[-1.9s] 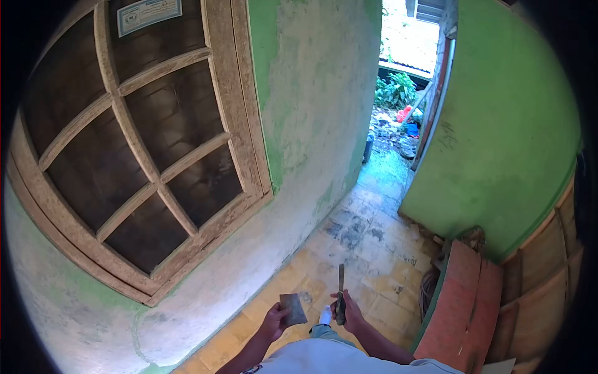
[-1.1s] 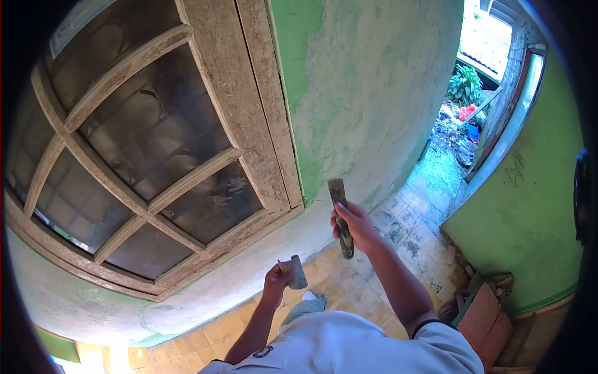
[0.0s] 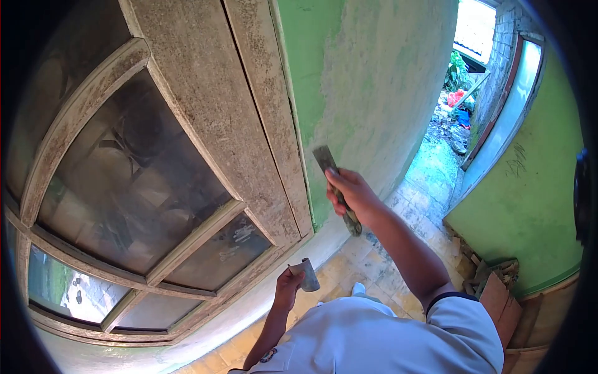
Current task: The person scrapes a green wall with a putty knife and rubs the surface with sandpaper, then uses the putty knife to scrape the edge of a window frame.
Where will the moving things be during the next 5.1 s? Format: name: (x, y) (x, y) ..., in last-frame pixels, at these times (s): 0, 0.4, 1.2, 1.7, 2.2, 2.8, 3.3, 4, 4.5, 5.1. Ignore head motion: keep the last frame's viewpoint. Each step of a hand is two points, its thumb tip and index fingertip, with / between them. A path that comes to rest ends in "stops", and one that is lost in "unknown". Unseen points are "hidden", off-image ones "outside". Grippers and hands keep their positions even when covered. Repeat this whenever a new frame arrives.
putty knife with green handle: (338, 192) (343, 199) (340, 187) (339, 195) (349, 198) (338, 200) (336, 187) (343, 176) (346, 183) (348, 186)
gray piece of sandpaper: (306, 275) (308, 277) (306, 282) (307, 282) (306, 285) (307, 286) (302, 285) (306, 286) stops
left hand: (303, 273)/(304, 267) (305, 274)/(306, 269) (303, 280)/(304, 275) (303, 281)/(304, 275) (302, 283)/(303, 278) (303, 283)/(305, 279) (297, 280)/(299, 276) (301, 283)/(303, 279) (300, 285)/(301, 280) (303, 280)/(305, 275)
right hand: (329, 171)/(332, 187) (334, 179)/(336, 196) (332, 167)/(334, 186) (330, 174)/(333, 193) (339, 174)/(342, 192) (327, 180)/(332, 197) (324, 166)/(329, 184) (333, 155)/(337, 178) (333, 159)/(338, 184) (333, 164)/(338, 184)

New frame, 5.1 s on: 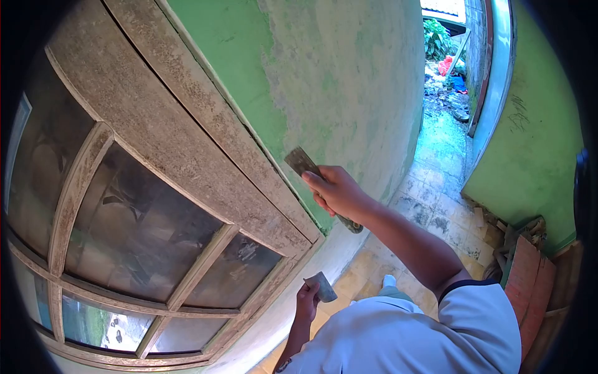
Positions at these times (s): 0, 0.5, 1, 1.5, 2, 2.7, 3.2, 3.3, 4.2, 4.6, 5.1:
putty knife with green handle: (324, 191) (327, 212) (325, 198) (332, 197) (321, 205) (314, 172) (316, 159) (316, 158) (345, 256) (350, 288) (346, 268)
gray piece of sandpaper: (321, 287) (325, 286) (322, 290) (329, 283) (323, 291) (322, 290) (325, 290) (326, 291) (327, 279) (321, 273) (324, 265)
left hand: (317, 285)/(318, 280) (320, 283)/(321, 279) (317, 287)/(319, 283) (325, 279)/(327, 275) (317, 289)/(320, 284) (317, 287)/(319, 283) (321, 287)/(323, 282) (322, 287)/(324, 283) (317, 278)/(322, 272) (317, 278)/(320, 268) (311, 263)/(315, 257)
right hand: (304, 172)/(315, 190) (310, 198)/(321, 214) (309, 179)/(318, 196) (316, 181)/(326, 197) (304, 189)/(315, 205) (291, 153)/(303, 172) (292, 138)/(306, 156) (294, 136)/(308, 156) (327, 250)/(336, 260) (330, 283)/(336, 285) (343, 261)/(341, 260)

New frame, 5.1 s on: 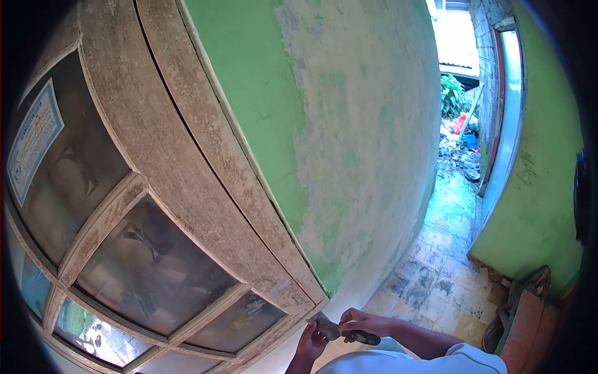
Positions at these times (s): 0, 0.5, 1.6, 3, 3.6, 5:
putty knife with green handle: (346, 332) (358, 274) (382, 97) (380, 93) stops
gray piece of sandpaper: (325, 326) (336, 294) (336, 307) stops
left hand: (313, 323)/(317, 318) (317, 292)/(329, 284) (325, 311)/(324, 303) stops
right hand: (344, 325)/(342, 324) (349, 282)/(347, 274) (428, 89)/(413, 94) (422, 86)/(411, 91) (415, 79)/(405, 87) (417, 78)/(408, 87)

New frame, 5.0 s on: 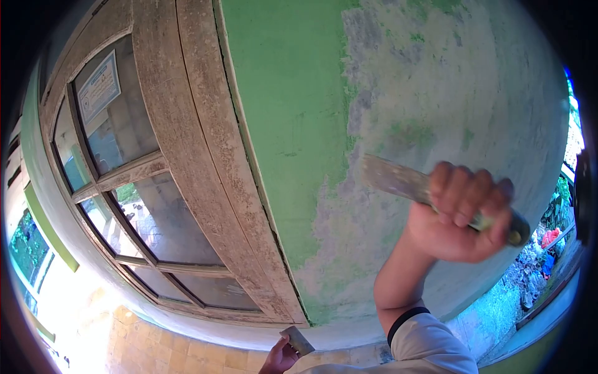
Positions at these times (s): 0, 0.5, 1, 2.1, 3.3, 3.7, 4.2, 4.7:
putty knife with green handle: (444, 199) (428, 186) (442, 202) (423, 183) (429, 179) (412, 170) (423, 179) (408, 172)
right hand: (509, 213)/(486, 217) (486, 186)/(465, 196) (507, 214)/(490, 222) (480, 181)/(459, 192) (496, 183)/(475, 196) (486, 173)/(466, 188) (507, 194)/(485, 202) (480, 176)/(459, 185)

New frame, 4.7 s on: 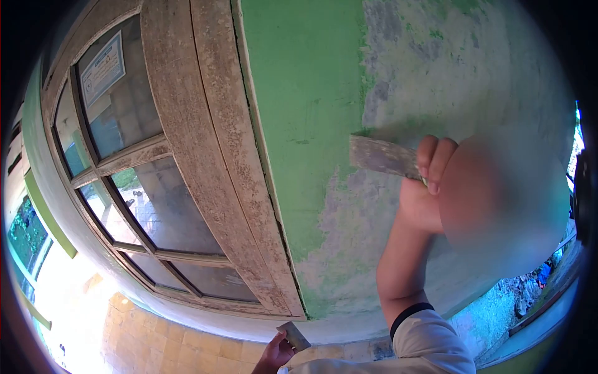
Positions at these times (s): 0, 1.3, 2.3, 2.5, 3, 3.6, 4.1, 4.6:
putty knife with green handle: (425, 166) (445, 180) (437, 178) (459, 198) (435, 172) (428, 173) (453, 197) (424, 180)
right hand: (496, 176)/(476, 184) (500, 182)/(481, 193) (500, 184)/(477, 188) (525, 212)/(503, 222) (499, 172)/(478, 183) (497, 182)/(472, 192) (520, 209)/(499, 218) (483, 176)/(460, 188)

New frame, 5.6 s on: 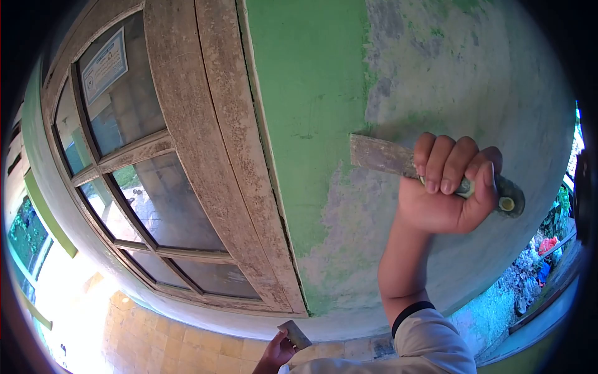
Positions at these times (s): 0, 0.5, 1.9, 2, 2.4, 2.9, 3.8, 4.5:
putty knife with green handle: (435, 171) (459, 192) (448, 179) (436, 166) (431, 172) (447, 183) (462, 179) (461, 174)
right hand: (495, 171)/(476, 181) (524, 211)/(499, 215) (519, 198)/(499, 209) (497, 161)/(475, 178) (495, 173)/(469, 188) (520, 215)/(494, 222) (528, 193)/(509, 202) (533, 190)/(511, 204)

